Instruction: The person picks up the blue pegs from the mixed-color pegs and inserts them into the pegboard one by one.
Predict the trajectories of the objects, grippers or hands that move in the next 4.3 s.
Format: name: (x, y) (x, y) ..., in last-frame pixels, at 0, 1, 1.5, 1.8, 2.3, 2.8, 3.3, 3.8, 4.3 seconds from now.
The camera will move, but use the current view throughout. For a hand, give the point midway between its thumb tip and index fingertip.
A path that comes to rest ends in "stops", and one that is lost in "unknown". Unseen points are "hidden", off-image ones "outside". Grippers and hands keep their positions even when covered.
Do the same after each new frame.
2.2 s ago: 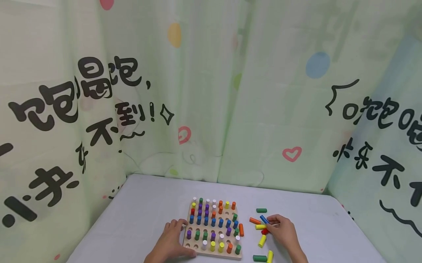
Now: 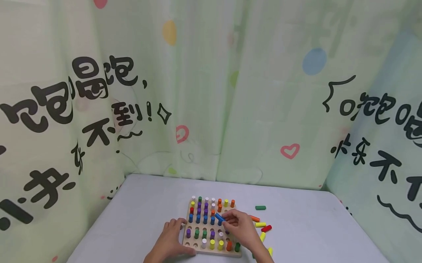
blue wooden peg: (220, 218) (207, 222) (203, 222) (201, 222) (198, 222) (192, 223) (191, 225) stops
right hand: (227, 218) (214, 221) (212, 222) (210, 222) (207, 219) (201, 219) (198, 219) stops

